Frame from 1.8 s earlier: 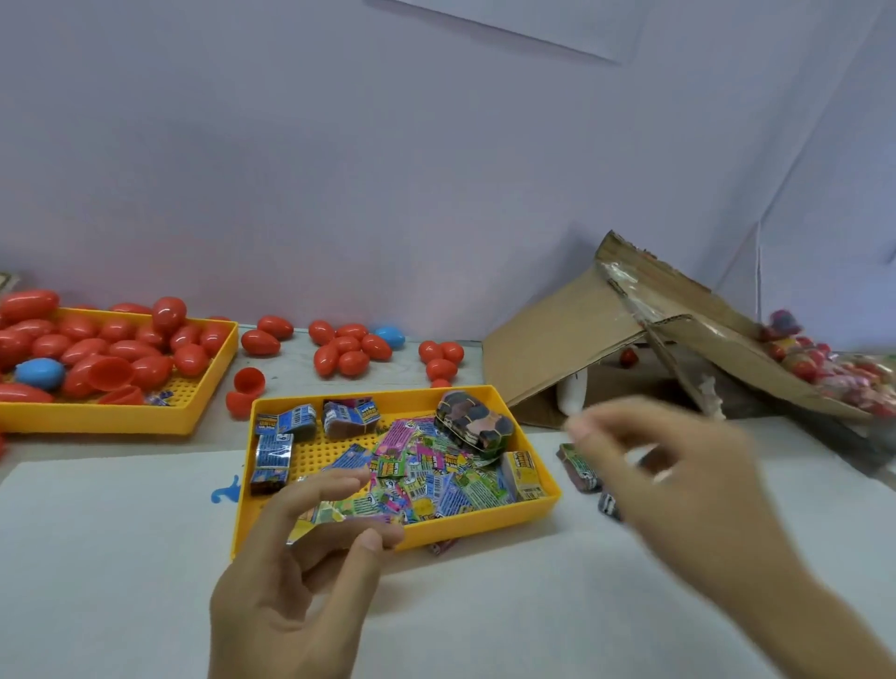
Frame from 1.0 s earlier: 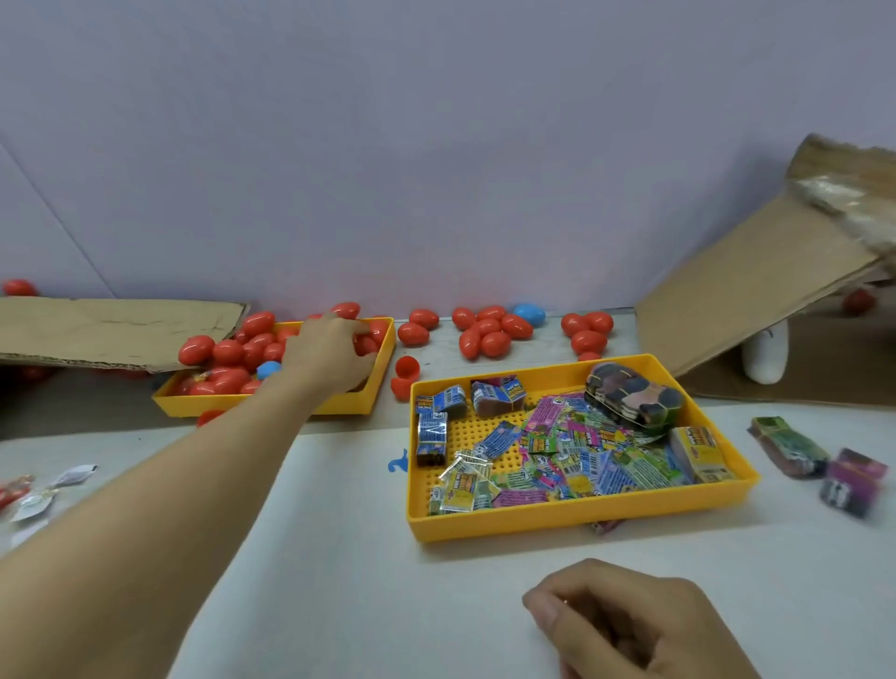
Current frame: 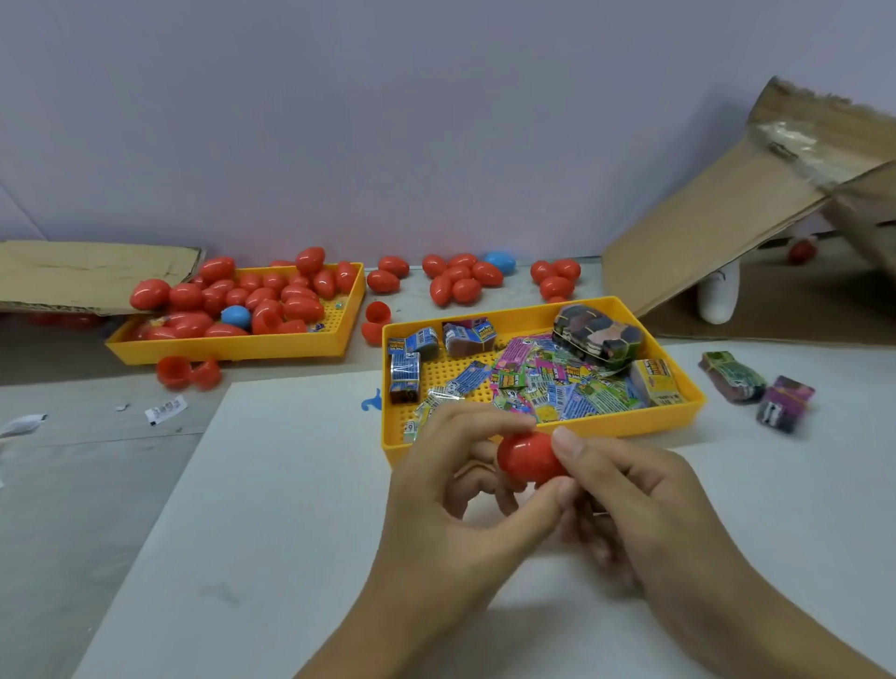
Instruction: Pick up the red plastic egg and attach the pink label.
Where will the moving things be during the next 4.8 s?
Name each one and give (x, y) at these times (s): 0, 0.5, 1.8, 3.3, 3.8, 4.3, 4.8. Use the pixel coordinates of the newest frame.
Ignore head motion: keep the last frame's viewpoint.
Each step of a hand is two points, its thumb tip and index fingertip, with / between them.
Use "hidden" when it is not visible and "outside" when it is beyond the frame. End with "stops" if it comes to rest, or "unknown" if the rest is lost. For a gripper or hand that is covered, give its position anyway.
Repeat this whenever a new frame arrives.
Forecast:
red plastic egg: (531, 456) (515, 464) (535, 475) (538, 450) (518, 452) (512, 472) (482, 503)
pink label sleeve: hidden hidden hidden hidden hidden (601, 403) (546, 490)
blue label sleeve: hidden hidden hidden hidden hidden (626, 395) (566, 502)
left hand: (569, 487)/(544, 429) (483, 411)/(513, 456) (526, 506)/(519, 412) (536, 480)/(522, 435) (537, 481)/(519, 413) (540, 508)/(516, 456) (557, 484)/(551, 502)
right hand: (560, 440)/(551, 511) (527, 503)/(511, 455) (558, 465)/(539, 468) (577, 474)/(578, 439) (551, 494)/(562, 376) (622, 410)/(631, 380) (570, 491)/(555, 449)

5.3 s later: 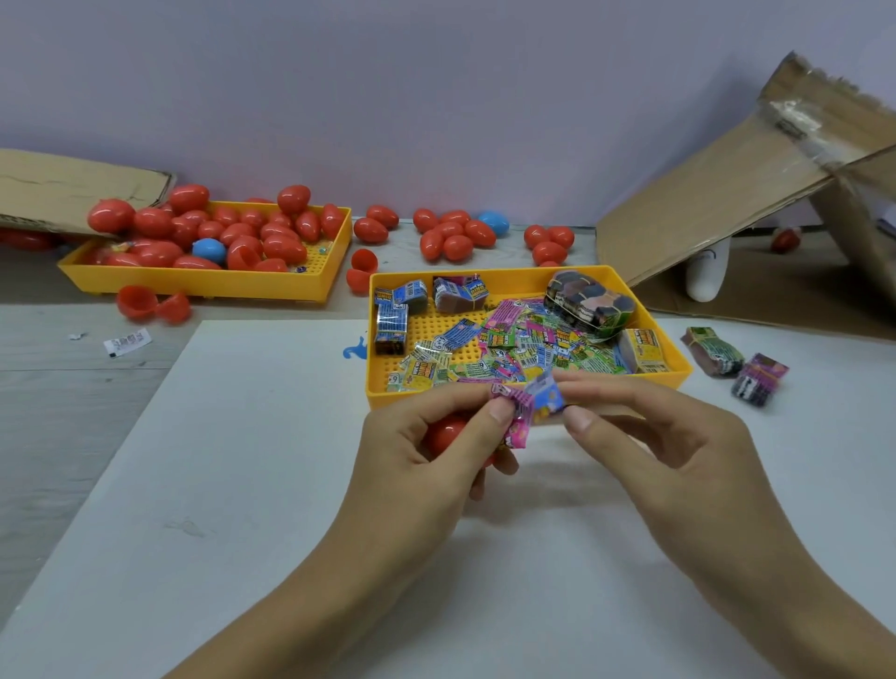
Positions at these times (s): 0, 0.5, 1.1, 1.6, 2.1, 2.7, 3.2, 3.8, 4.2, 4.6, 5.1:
red plastic egg: (451, 435) (465, 454) (461, 453) (472, 454) (486, 472) (488, 441) (507, 416) (518, 419) (518, 418) (519, 424) (521, 429)
pink label sleeve: (514, 414) (539, 439) (540, 436) (531, 438) (551, 448) (555, 444) (570, 438) (565, 432) (561, 435) (564, 435) (566, 443)
blue label sleeve: (546, 393) hidden hidden hidden hidden hidden (466, 448) stops
left hand: (516, 402)/(529, 398) (534, 430)/(520, 386) (533, 414)/(528, 429) (515, 400)/(536, 452) (523, 409)/(544, 476) (506, 473)/(504, 407) (545, 435)/(527, 386) (532, 444)/(535, 395) (526, 441)/(540, 379) (536, 447)/(542, 388) (541, 451)/(547, 383)
right hand: (568, 420)/(552, 385) (548, 447)/(522, 438) (538, 452)/(541, 434) (541, 467)/(532, 435) (548, 444)/(554, 443) (560, 439)/(543, 411) (566, 427)/(555, 399) (567, 427)/(555, 406) (561, 426)/(552, 412) (579, 428)/(553, 413) (570, 435)/(560, 409)

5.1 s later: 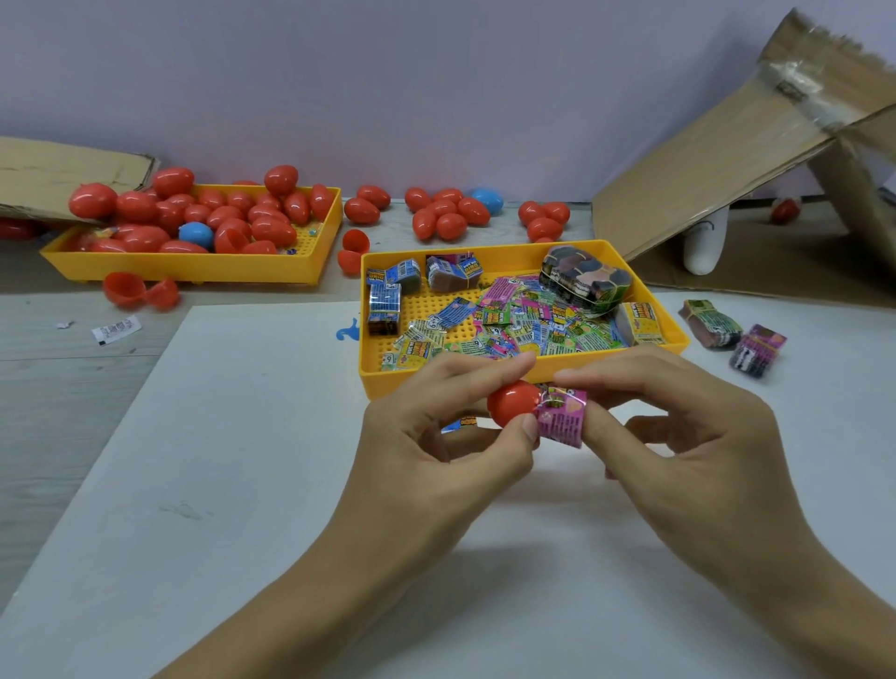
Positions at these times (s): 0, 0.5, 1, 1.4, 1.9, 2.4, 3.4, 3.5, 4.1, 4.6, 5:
red plastic egg: (515, 403) (517, 408) (514, 403) (524, 409) (533, 400) (551, 412) (565, 421) (566, 420) (542, 411) (532, 380) (692, 201)
pink label sleeve: (561, 416) (562, 427) (560, 414) (570, 420) (578, 413) (587, 434) (581, 426) (580, 429) (551, 410) (548, 380) (679, 199)
left hand: (536, 424)/(542, 356) (531, 423)/(544, 367) (533, 420)/(537, 353) (539, 420)/(538, 339) (549, 418)/(532, 355) (553, 424)/(549, 365) (555, 441)/(554, 367) (561, 443)/(555, 366) (539, 451)/(540, 335) (533, 408)/(522, 348) (550, 445)/(530, 335)
right hand: (566, 408)/(555, 381) (570, 403)/(545, 378) (573, 405)/(547, 370) (583, 398)/(550, 383) (603, 387)/(535, 393) (580, 413)/(540, 394) (580, 397)/(537, 392) (588, 400)/(547, 409) (580, 397)/(531, 404) (567, 393)/(555, 316) (702, 234)/(727, 173)

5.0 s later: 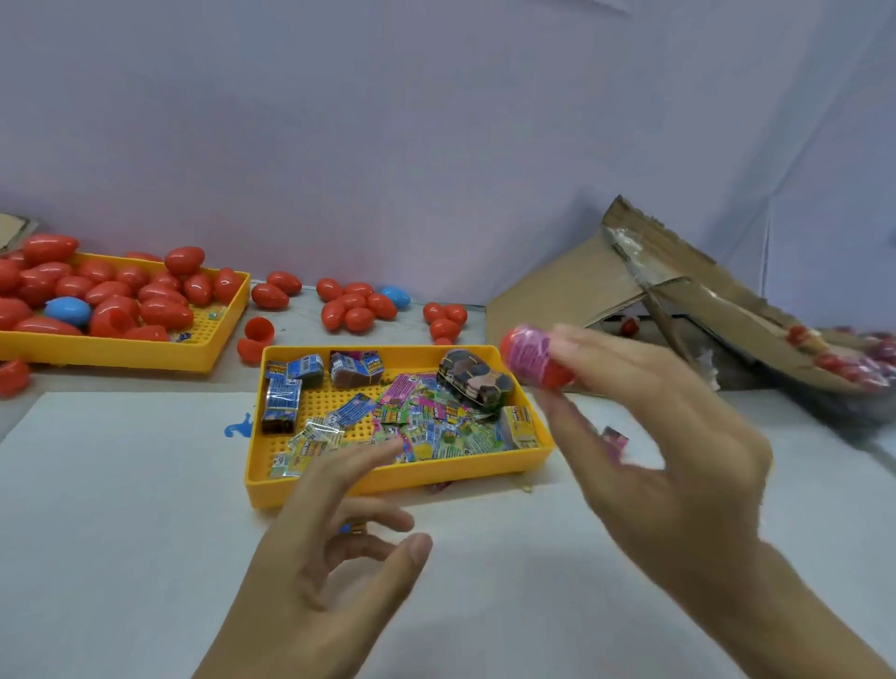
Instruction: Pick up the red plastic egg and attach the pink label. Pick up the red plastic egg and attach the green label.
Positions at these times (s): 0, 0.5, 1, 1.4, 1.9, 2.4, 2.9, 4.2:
red plastic egg: (167, 315) (167, 315) (167, 315) (175, 315) (291, 337) (389, 512) (368, 501) (371, 475)
left hand: (430, 559)/(415, 455) (435, 553)/(411, 477) (219, 359)/(232, 356) (200, 290)/(180, 285) (321, 352)/(299, 281) (420, 545)/(380, 460) (326, 436)/(372, 493) (367, 476)/(381, 467)
right hand: (546, 381)/(558, 342) (464, 417)/(454, 428) (384, 483)/(360, 491) (389, 486)/(362, 499) (391, 457)/(365, 492) (398, 458)/(383, 523) (380, 498)/(371, 496) (406, 478)/(391, 453)

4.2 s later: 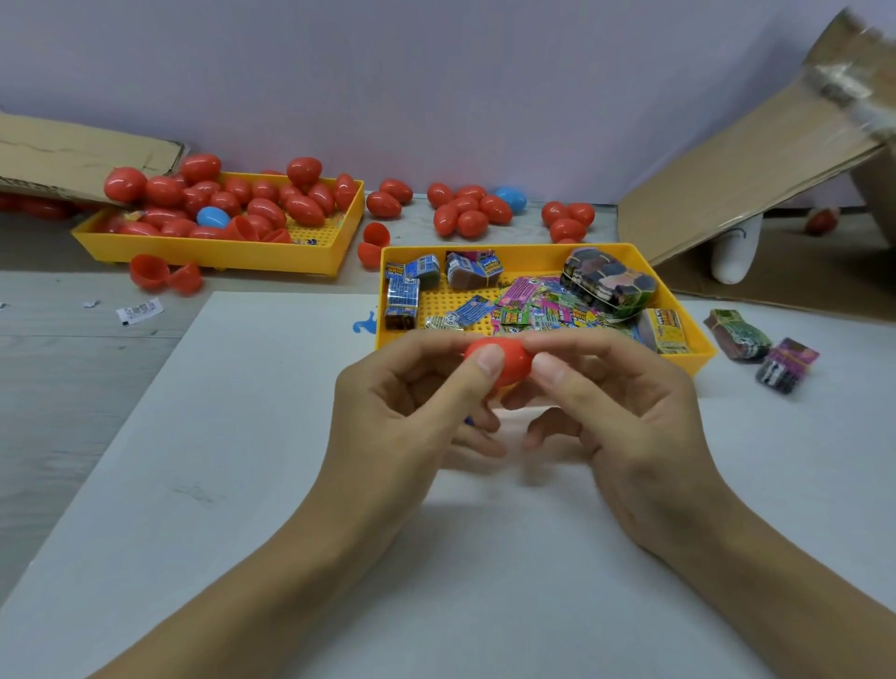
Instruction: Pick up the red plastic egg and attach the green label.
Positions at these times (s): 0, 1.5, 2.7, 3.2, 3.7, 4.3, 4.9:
red plastic egg: (498, 361) (507, 371) (497, 375) (492, 363) (473, 358) (457, 371) (462, 394)
green label sleeve: hidden hidden hidden hidden (607, 348) (581, 342) (529, 383)
left hand: (496, 359)/(509, 353) (512, 406)/(489, 317) (513, 406)/(520, 333) (513, 390)/(501, 326) (501, 378)/(485, 325) (477, 376)/(498, 337) (528, 388)/(530, 387)
right hand: (539, 364)/(522, 337) (534, 356)/(529, 365) (548, 358)/(510, 355) (585, 339)/(580, 318) (561, 364)/(556, 326) (584, 341)/(563, 318) (554, 371)/(535, 382)

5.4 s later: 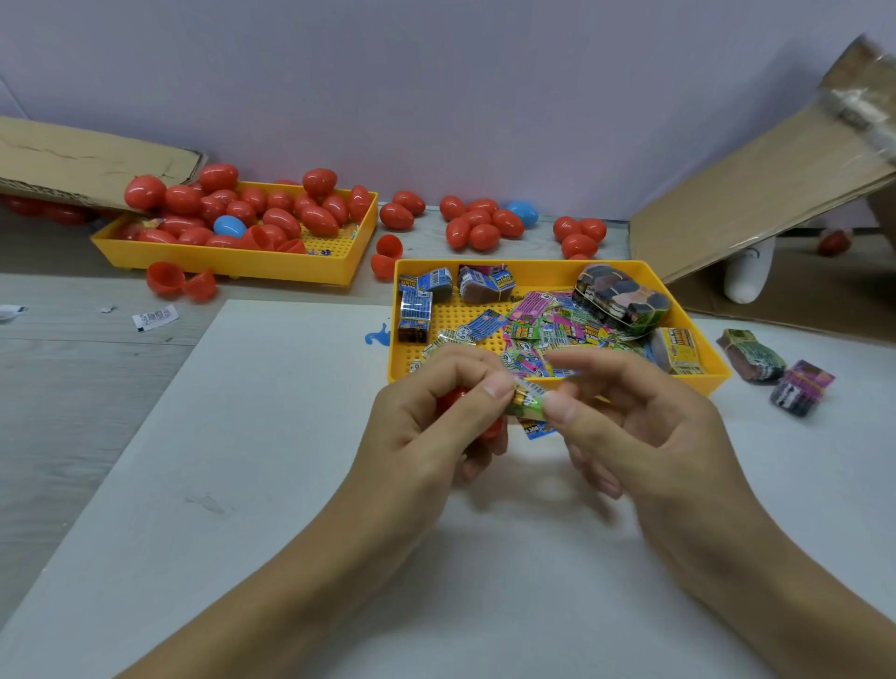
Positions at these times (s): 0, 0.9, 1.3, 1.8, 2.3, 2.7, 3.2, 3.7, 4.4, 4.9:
red plastic egg: (472, 416) (494, 416) (488, 422) (495, 428) (486, 411) (500, 398) (511, 399) (519, 400) (513, 398) (512, 396)
green label sleeve: (526, 400) (546, 406) (549, 408) (558, 412) (558, 409) (553, 417) (557, 409) (564, 417) (558, 413) (557, 411)
left hand: (512, 385)/(520, 418) (504, 408)/(537, 415) (545, 429)/(535, 426) (554, 440)/(547, 432) (501, 429)/(514, 355) (532, 416)/(524, 373) (537, 426)/(533, 375) (531, 420)/(542, 345) (520, 412)/(537, 357) (531, 412)/(534, 344)
right hand: (542, 419)/(540, 364) (554, 411)/(543, 390) (562, 400)/(544, 398) (570, 405)/(554, 377) (565, 402)/(554, 383) (563, 413)/(549, 398) (576, 404)/(559, 395) (565, 410)/(551, 370) (561, 404)/(548, 378) (569, 401)/(540, 370)

